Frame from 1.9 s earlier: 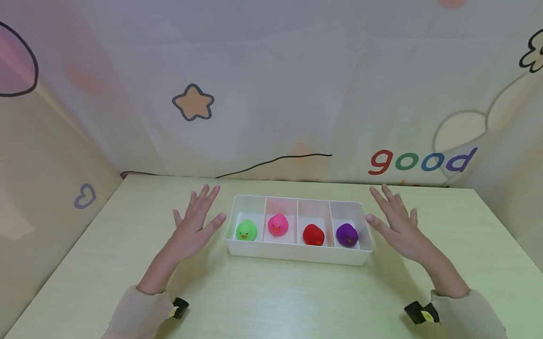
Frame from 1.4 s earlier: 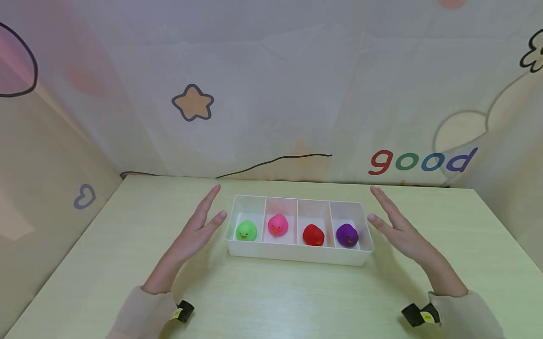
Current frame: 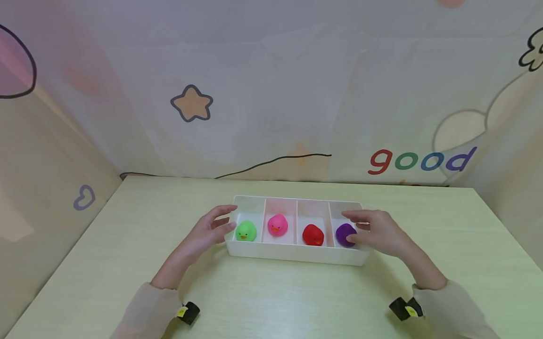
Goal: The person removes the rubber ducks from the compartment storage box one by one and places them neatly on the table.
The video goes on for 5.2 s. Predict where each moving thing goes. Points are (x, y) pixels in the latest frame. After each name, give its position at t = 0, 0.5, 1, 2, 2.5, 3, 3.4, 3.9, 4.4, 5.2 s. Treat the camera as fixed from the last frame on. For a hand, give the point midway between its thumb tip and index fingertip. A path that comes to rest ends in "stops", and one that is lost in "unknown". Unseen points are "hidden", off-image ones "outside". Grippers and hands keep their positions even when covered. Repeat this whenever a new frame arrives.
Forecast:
purple rubber duck: (344, 234) (343, 234) (340, 235) (371, 199) (380, 211) (375, 217) (374, 221) stops
right hand: (343, 222) (340, 232) (338, 234) (370, 196) (374, 204) (369, 210) (369, 215) (370, 216) (370, 210) (338, 213)

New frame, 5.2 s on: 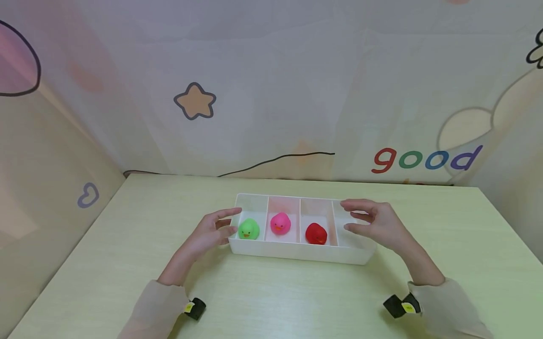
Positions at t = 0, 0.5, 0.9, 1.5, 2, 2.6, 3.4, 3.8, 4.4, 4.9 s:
red rubber duck: (316, 234) (316, 234) (316, 234) (314, 234) (312, 235) (311, 226) (338, 212) (360, 206) (397, 207) (403, 216)
right hand: (341, 212) (320, 219) (312, 226) (313, 233) (313, 234) (309, 227) (338, 209) (361, 202) (394, 202) (399, 210)

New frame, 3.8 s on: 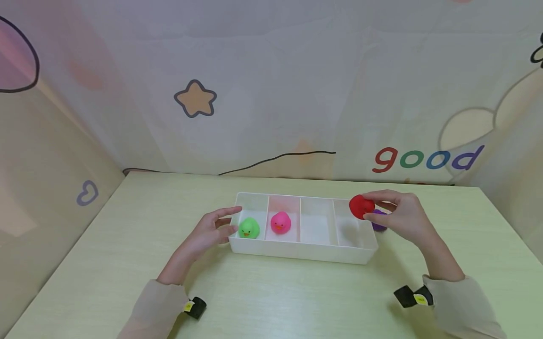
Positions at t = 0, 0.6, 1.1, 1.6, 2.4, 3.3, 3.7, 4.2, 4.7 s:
red rubber duck: (361, 206) (398, 208) (404, 216) (402, 221) stops
right hand: (362, 202) (395, 201) (400, 210) (397, 215) (398, 218) (372, 208) (343, 210) (310, 212) (286, 211)

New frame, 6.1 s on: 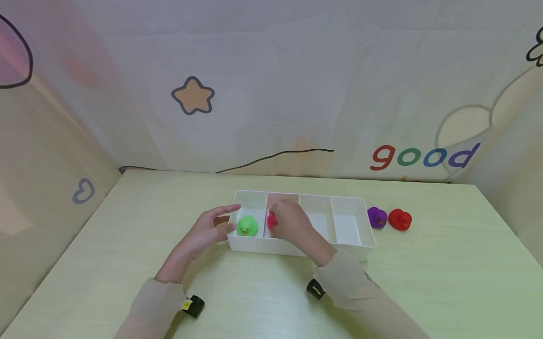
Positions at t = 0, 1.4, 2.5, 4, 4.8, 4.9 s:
pink rubber duck: (272, 221) (304, 207) (372, 199) (422, 212) (423, 220) (423, 220)
right hand: (278, 222) (305, 205) (370, 197) (418, 205) (419, 214) (419, 214)

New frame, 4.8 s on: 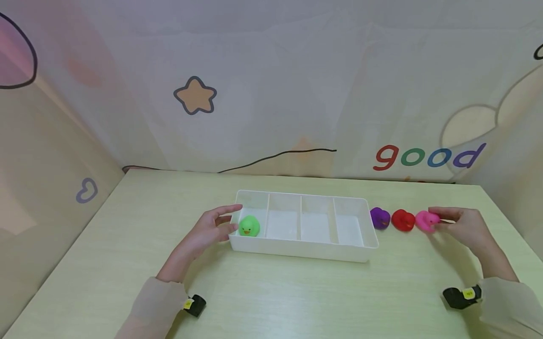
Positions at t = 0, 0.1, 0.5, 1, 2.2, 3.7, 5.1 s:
right hand: (422, 215) (423, 215) (422, 216) (421, 211) (354, 196) (254, 215) (253, 214)

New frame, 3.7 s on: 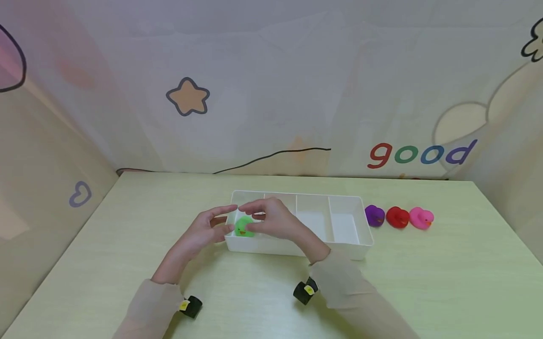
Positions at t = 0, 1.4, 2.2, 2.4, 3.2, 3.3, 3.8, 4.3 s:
green rubber duck: (243, 226) (243, 220) (273, 203) (285, 201) (334, 196) (340, 196) (379, 197) (414, 200)
right hand: (249, 215) (248, 214) (275, 202) (288, 199) (335, 191) (342, 192) (377, 193) (410, 193)

